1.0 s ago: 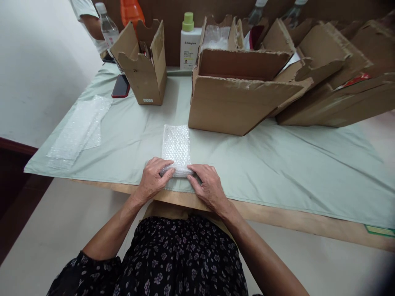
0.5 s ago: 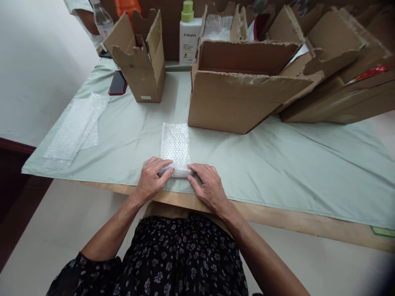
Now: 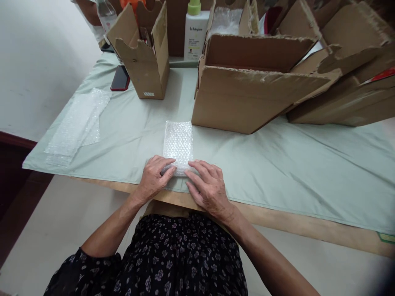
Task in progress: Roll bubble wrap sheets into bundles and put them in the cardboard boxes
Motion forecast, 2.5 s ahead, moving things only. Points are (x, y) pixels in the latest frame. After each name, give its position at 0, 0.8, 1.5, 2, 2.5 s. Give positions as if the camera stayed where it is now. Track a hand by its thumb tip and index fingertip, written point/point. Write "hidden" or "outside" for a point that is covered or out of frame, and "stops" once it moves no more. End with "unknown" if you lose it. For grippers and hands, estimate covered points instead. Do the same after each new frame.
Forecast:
bubble wrap sheet: (178, 150) (179, 157) (184, 162) (187, 172) (210, 164)
left hand: (173, 166)/(176, 162) (172, 166)/(175, 161) (175, 164)/(176, 158) (179, 168)/(176, 150) (206, 161)/(212, 139)
right hand: (188, 179)/(184, 172) (190, 175)/(187, 165) (191, 176)/(189, 166) (198, 173)/(193, 169) (216, 168)/(205, 161)

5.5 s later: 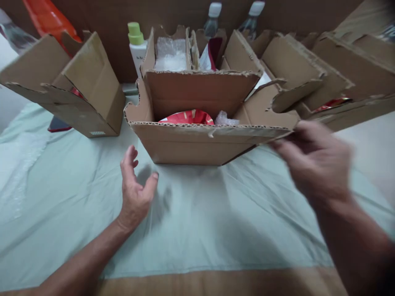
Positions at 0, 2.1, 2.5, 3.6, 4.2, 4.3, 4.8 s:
cardboard box with red packets: (201, 123) (133, 130) (111, 118) (118, 86) (114, 82) stops
right hand: (255, 143)/(258, 133) (176, 173)/(175, 148) (176, 184)/(162, 165) (176, 180)/(168, 176) stops

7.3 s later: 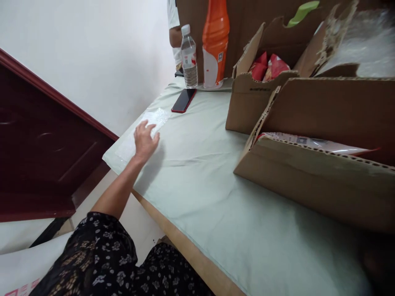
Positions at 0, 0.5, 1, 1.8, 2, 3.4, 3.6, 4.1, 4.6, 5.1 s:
bubble wrap sheet: (151, 125) (144, 131) (225, 290) outside outside outside outside outside outside (284, 295)
left hand: (158, 135)/(157, 128) (136, 132)/(139, 134) (201, 204)/(186, 196) outside/(275, 284) (298, 284)/(287, 284) (261, 257)/(240, 241) (230, 247)/(214, 239) (215, 243)/(200, 230) (220, 276)/(208, 265) outside

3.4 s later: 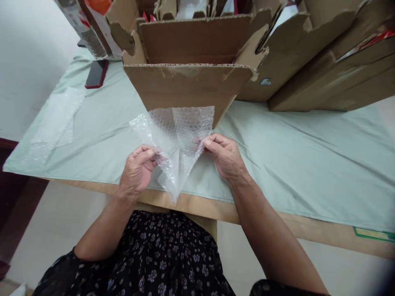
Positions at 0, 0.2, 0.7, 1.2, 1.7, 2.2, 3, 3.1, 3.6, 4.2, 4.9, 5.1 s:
bubble wrap sheet: (176, 146) (178, 158) (165, 170) (164, 169) (168, 159) (181, 161) (178, 163) (179, 163) (185, 163) (176, 161) (176, 157) (177, 156)
left hand: (159, 150)/(153, 153) (143, 156)/(137, 160) (144, 166)/(136, 167) (147, 179)/(145, 182) (125, 193)/(130, 202) (173, 168)/(175, 151) (177, 161)/(177, 142) (185, 159)/(184, 139) (174, 154)/(170, 135) (169, 190)/(171, 163) (146, 154)/(149, 155) (150, 149)/(152, 151)
right hand: (202, 141)/(204, 148) (215, 132)/(216, 138) (187, 180)/(199, 146) (208, 155)/(208, 140) (215, 133)/(217, 125) (196, 159)/(198, 142) (188, 156)/(190, 139) (182, 152)/(185, 137) (206, 152)/(213, 137) (207, 180)/(200, 176) (218, 176)/(217, 163) (215, 163)/(215, 165)

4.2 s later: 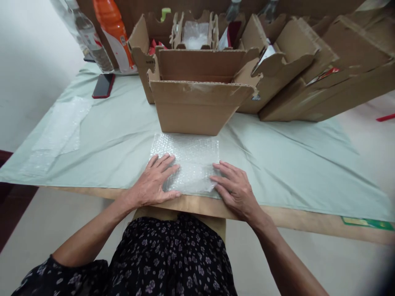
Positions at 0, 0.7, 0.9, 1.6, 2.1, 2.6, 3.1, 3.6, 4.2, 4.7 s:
bubble wrap sheet: (187, 164) (190, 160) (190, 159) (187, 165) (188, 175) (185, 176) (188, 170) (190, 167) stops
left hand: (180, 194)/(179, 167) (159, 158)/(160, 160) (161, 154)/(162, 156) (157, 157)/(157, 158) (182, 144)/(188, 136) (175, 188)/(184, 185) (175, 189)/(182, 186) (178, 189)/(182, 192) (176, 178)/(181, 169) (177, 180)/(182, 172)
right hand: (216, 182)/(208, 179) (227, 176)/(224, 166) (223, 165)/(221, 167) (211, 161)/(214, 164) (197, 201)/(188, 192) (192, 203)/(187, 202) (197, 202)/(192, 183) (193, 191)/(192, 186) (197, 179)/(197, 176) (201, 191)/(196, 187)

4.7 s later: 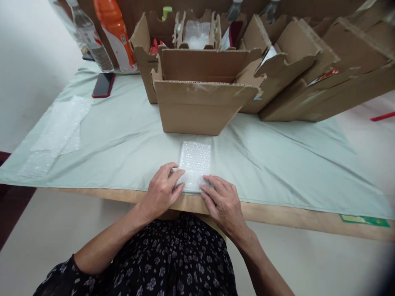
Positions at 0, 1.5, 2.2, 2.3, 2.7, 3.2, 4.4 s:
bubble wrap sheet: (195, 167) (192, 167) (192, 164) (191, 164) (191, 164) (186, 167) (183, 173)
left hand: (180, 181)/(185, 172) (183, 180)/(185, 173) (182, 167)/(184, 163) (183, 166)/(183, 162) (179, 168)/(181, 158) (173, 170)/(167, 154) (188, 180)/(188, 170)
right hand: (205, 191)/(199, 188) (202, 181)/(199, 176) (203, 177)/(202, 165) (203, 177)/(200, 166) (203, 176)/(200, 171) (197, 179)/(195, 174) (193, 186)/(189, 192)

